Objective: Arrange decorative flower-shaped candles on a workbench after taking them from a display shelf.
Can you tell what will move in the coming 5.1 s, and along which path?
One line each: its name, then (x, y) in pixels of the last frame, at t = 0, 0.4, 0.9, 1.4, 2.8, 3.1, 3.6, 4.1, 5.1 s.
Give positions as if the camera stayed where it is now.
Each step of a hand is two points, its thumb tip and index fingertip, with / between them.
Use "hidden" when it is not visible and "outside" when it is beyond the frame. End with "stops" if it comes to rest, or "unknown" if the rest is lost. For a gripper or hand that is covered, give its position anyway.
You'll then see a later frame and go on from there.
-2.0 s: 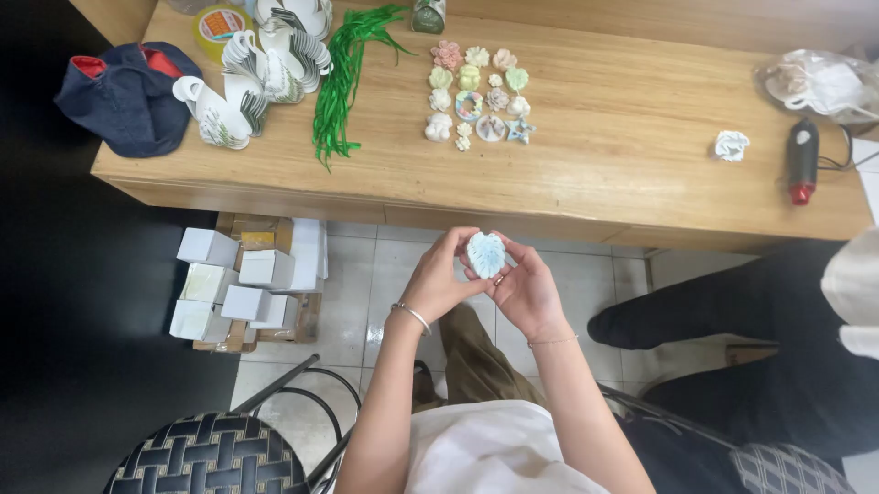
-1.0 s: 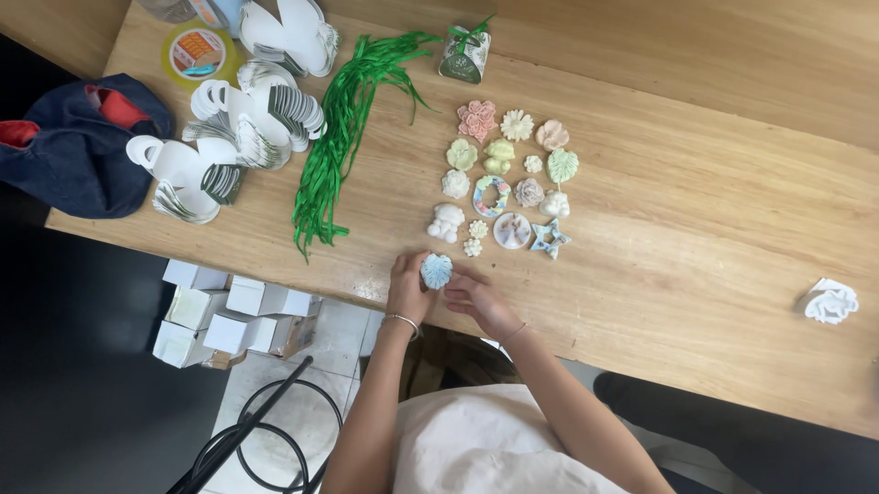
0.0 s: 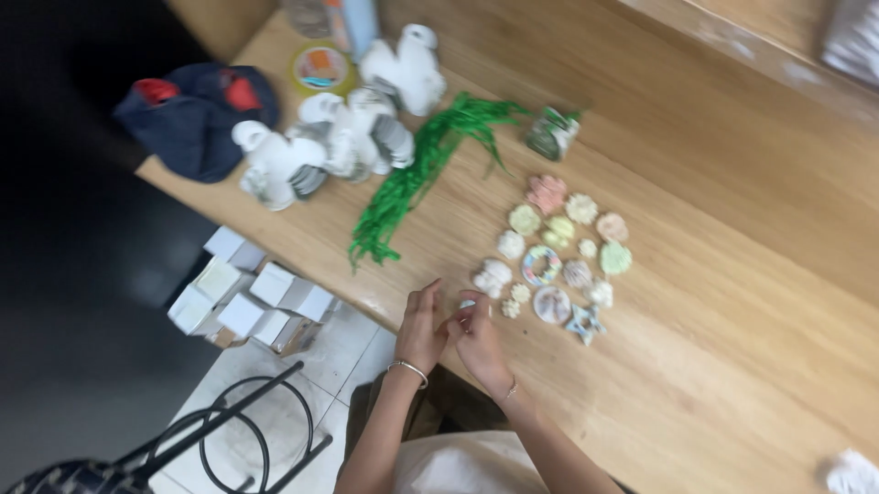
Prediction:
left hand: (446, 327)/(439, 280) (350, 361)/(321, 330) outside outside unknown
right hand: (453, 322)/(462, 296) (378, 320)/(372, 301) outside outside outside outside unknown

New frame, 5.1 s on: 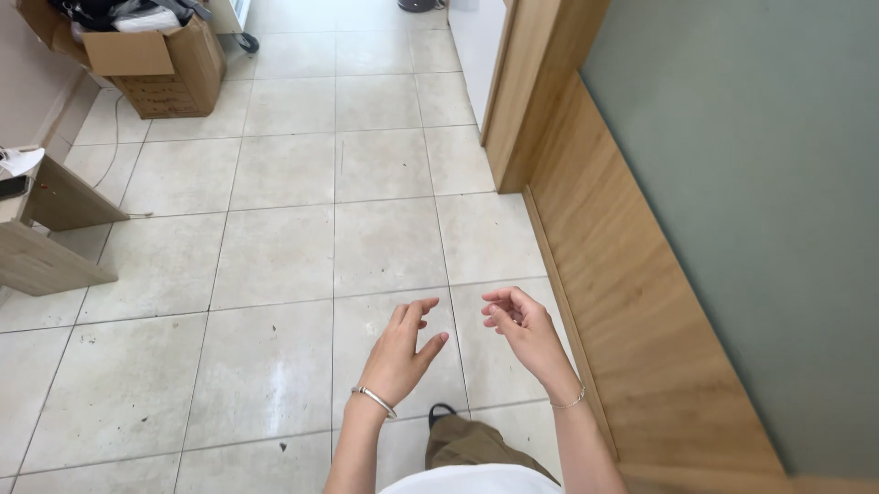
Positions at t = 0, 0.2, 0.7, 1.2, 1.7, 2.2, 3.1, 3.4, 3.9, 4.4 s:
left hand: (446, 335)/(435, 303) (433, 232)/(421, 206) (389, 95)/(379, 77) (370, 12)/outside outside outside outside outside outside outside
right hand: (493, 306)/(484, 301) (480, 214)/(473, 212) (436, 98)/(433, 96) (407, 16)/(406, 17) outside outside outside outside outside outside

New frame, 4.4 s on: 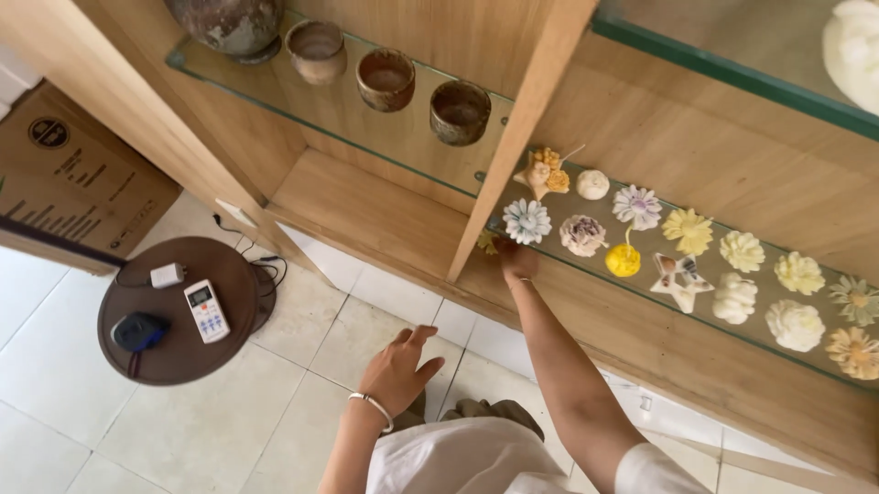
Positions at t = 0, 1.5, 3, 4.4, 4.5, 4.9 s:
pale yellow daisy candle: (488, 242) outside outside outside outside outside
left hand: (438, 361)/(431, 331) outside outside outside outside outside
right hand: (494, 238)/(510, 233) outside outside outside outside outside

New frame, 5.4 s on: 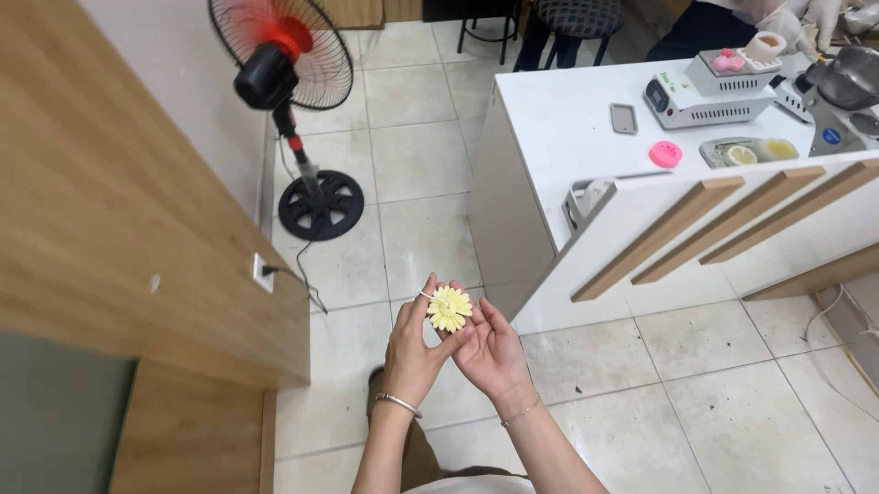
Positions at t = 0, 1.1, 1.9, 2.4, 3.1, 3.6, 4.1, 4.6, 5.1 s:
pale yellow daisy candle: (448, 309) outside outside outside outside outside outside outside outside
left hand: (472, 332)/(429, 272) outside outside outside outside outside outside outside outside
right hand: (484, 300)/(451, 285) (460, 8)/outside outside outside outside outside outside outside outside

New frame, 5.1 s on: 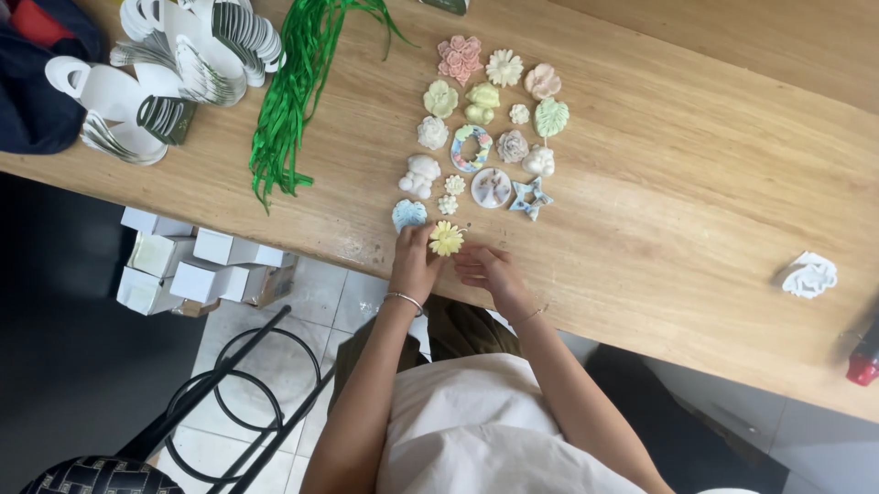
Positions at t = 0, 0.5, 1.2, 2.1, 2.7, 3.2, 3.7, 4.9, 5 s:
left hand: (444, 258)/(435, 223) (437, 246)/(432, 221) (352, 278)/(339, 257) outside outside outside outside outside outside
right hand: (476, 249)/(462, 249) (473, 240)/(460, 239) (383, 213)/(369, 207) outside outside outside outside outside outside

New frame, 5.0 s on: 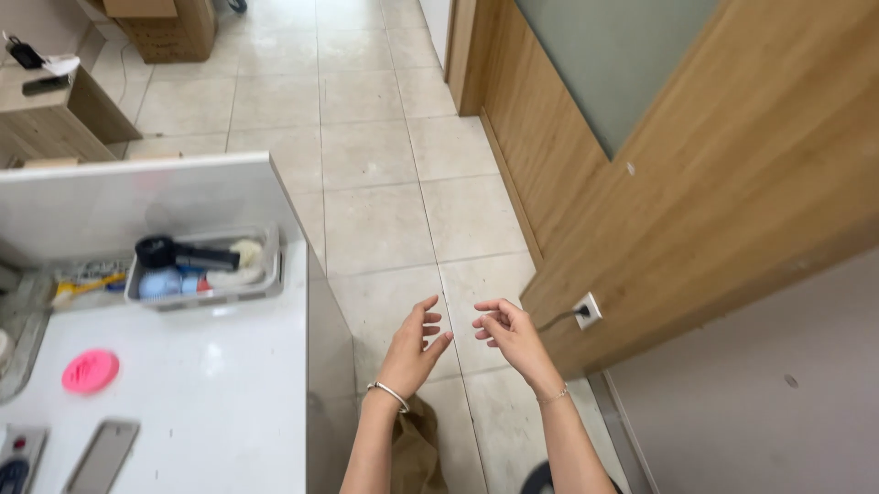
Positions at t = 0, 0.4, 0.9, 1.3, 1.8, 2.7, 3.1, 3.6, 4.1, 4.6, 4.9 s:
left hand: (451, 334)/(435, 298) (413, 164)/(398, 143) (400, 51)/(388, 45) outside outside outside outside outside outside outside outside
right hand: (485, 317)/(477, 309) (452, 157)/(446, 157) (427, 37)/(425, 41) outside outside outside outside outside outside outside outside

